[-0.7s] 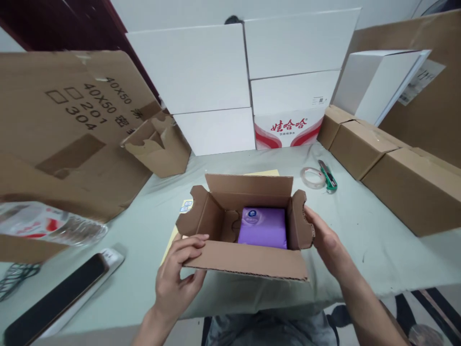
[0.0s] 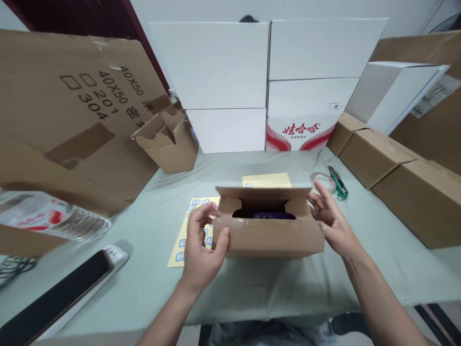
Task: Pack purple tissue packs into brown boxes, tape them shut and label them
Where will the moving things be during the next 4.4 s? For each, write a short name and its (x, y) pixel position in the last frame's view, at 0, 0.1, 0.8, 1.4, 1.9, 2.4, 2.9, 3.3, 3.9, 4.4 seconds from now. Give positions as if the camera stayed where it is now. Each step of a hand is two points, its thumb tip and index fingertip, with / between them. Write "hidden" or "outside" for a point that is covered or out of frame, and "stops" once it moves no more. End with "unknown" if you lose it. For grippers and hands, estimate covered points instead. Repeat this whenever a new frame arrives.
brown cardboard box: (267, 226) (266, 227) (266, 222) (268, 223) (271, 228) (246, 245) stops
roll of clear tape: (322, 183) (322, 183) (322, 183) (314, 185) (283, 203) (259, 218) (265, 221) stops
left hand: (224, 228)/(209, 203) (225, 225)/(205, 196) (224, 224)/(244, 212) (226, 228)/(246, 214) (248, 225)/(258, 204) (260, 227)/(256, 214) (241, 222)/(252, 236) (244, 234)/(252, 241) (241, 232)/(250, 242) (239, 227)/(249, 237)
right hand: (312, 217)/(314, 183) (312, 217)/(307, 196) (316, 194)/(306, 186) (324, 185)/(321, 187) (299, 206)/(286, 207) (268, 217)/(255, 217) (277, 225)/(258, 213) (273, 222)/(258, 207) (274, 218)/(264, 208) (275, 220)/(265, 212)

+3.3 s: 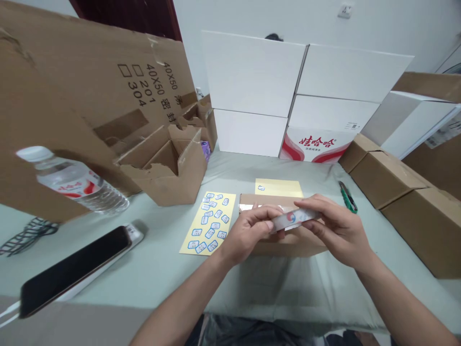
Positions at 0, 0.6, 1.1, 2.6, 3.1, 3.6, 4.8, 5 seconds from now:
brown cardboard box: (285, 234) (285, 234) (285, 234) (285, 234) (285, 234) (285, 234) (288, 225) (286, 224)
roll of clear tape: (294, 219) (291, 219) (290, 221) (301, 230) (299, 229) (292, 222) (310, 208) (305, 208)
left hand: (273, 227)/(281, 235) (271, 225)/(278, 236) (270, 220)/(277, 231) (273, 218)/(276, 227) (273, 211)/(271, 216) (265, 197)/(265, 207) (256, 208)/(256, 214) (253, 207)/(253, 213)
right hand: (302, 220)/(294, 204) (303, 217)/(295, 207) (303, 219)/(295, 210) (298, 204)/(295, 215) (293, 203)/(286, 204) (306, 214)/(292, 199) (303, 211)/(323, 214) (296, 211)/(310, 214)

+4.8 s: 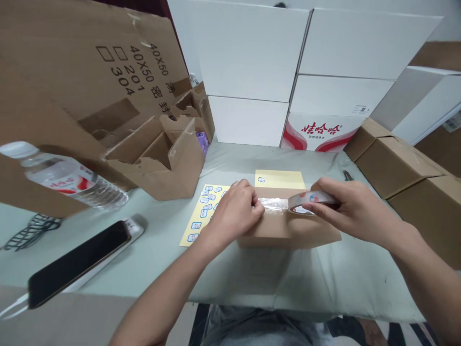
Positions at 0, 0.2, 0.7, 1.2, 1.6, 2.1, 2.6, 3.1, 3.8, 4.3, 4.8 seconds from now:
roll of clear tape: (311, 202) (305, 201) (312, 197) (321, 200) (330, 199) (326, 197) (335, 201) (329, 201) (274, 146) (275, 156) (291, 172)
green utility knife: (348, 177) (348, 177) (348, 177) (348, 177) (348, 177) (359, 174) (312, 174) (296, 187) (327, 175) (325, 193) (325, 193)
left hand: (254, 201)/(253, 208) (250, 200)/(250, 207) (289, 242)/(281, 205) (290, 241)/(290, 208) (314, 199)/(312, 198) (308, 197)/(311, 191) (324, 198)/(325, 191) (316, 195)/(317, 193) (255, 152)/(266, 155) (261, 150)/(269, 160) (245, 174)/(248, 173)
right hand: (303, 204)/(325, 208) (296, 204)/(311, 207) (312, 200)/(308, 189) (320, 200)/(312, 197) (354, 167)/(352, 163) (356, 181)/(355, 175) (314, 178)/(303, 172) (305, 186)/(293, 181) (329, 180)/(324, 175) (343, 180)/(339, 168) (291, 167)/(292, 168)

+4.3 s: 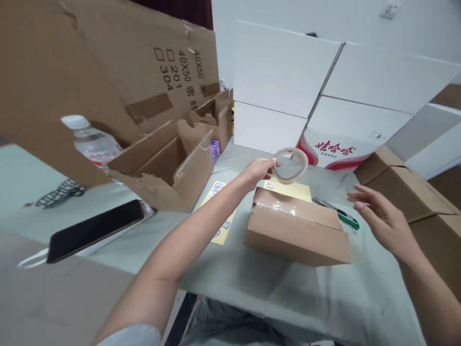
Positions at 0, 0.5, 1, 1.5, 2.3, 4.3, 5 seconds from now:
brown cardboard box: (297, 229) (297, 229) (297, 229) (297, 229) (297, 229) (317, 334) (324, 335)
roll of clear tape: (290, 165) (299, 184) (297, 195) stops
left hand: (277, 158)/(283, 168) (259, 177)/(260, 177) (221, 228)/(207, 207) (218, 226)/(228, 220) (220, 223)/(225, 229) (293, 286)/(304, 252) outside/(316, 340)
right hand: (352, 200)/(348, 187) (300, 180)/(301, 181) (310, 184)/(311, 186) unknown

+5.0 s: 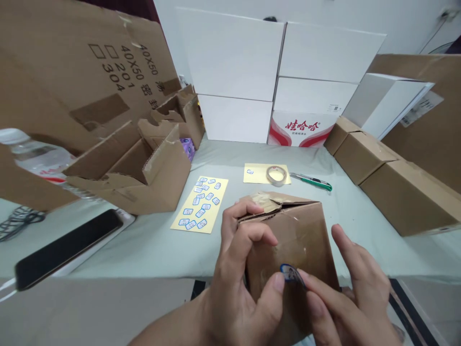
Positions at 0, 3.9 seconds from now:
brown cardboard box: (290, 255) (373, 166)
left hand: (269, 270)/(274, 250) (147, 190)/(94, 157)
right hand: (318, 285)/(294, 273) (364, 183)/(404, 162)

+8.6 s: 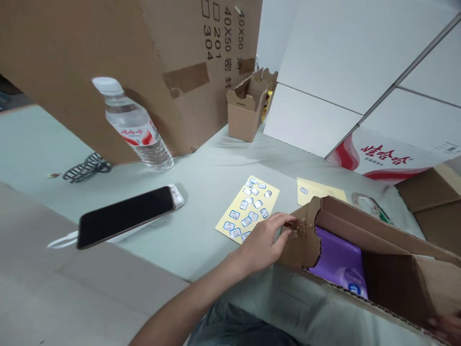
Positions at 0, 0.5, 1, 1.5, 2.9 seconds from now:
brown cardboard box: (367, 264) (364, 265) (351, 250) (395, 262) (398, 264)
purple tissue pack: (340, 264) (350, 244) (351, 257) (364, 263) (356, 258)
left hand: (292, 231)/(300, 222) (324, 288)/(314, 235) unknown

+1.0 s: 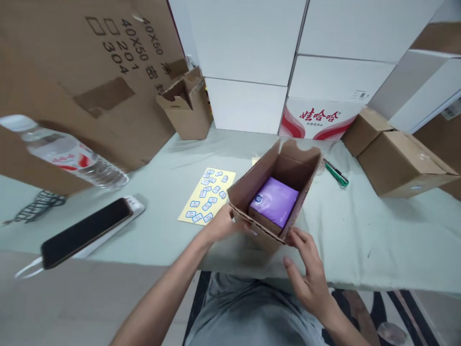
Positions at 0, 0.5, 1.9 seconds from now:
brown cardboard box: (274, 197) (297, 193) (309, 195)
purple tissue pack: (274, 202) (281, 202) (286, 203)
right hand: (286, 259)/(284, 232) (322, 231)/(335, 216) (319, 227)/(331, 219)

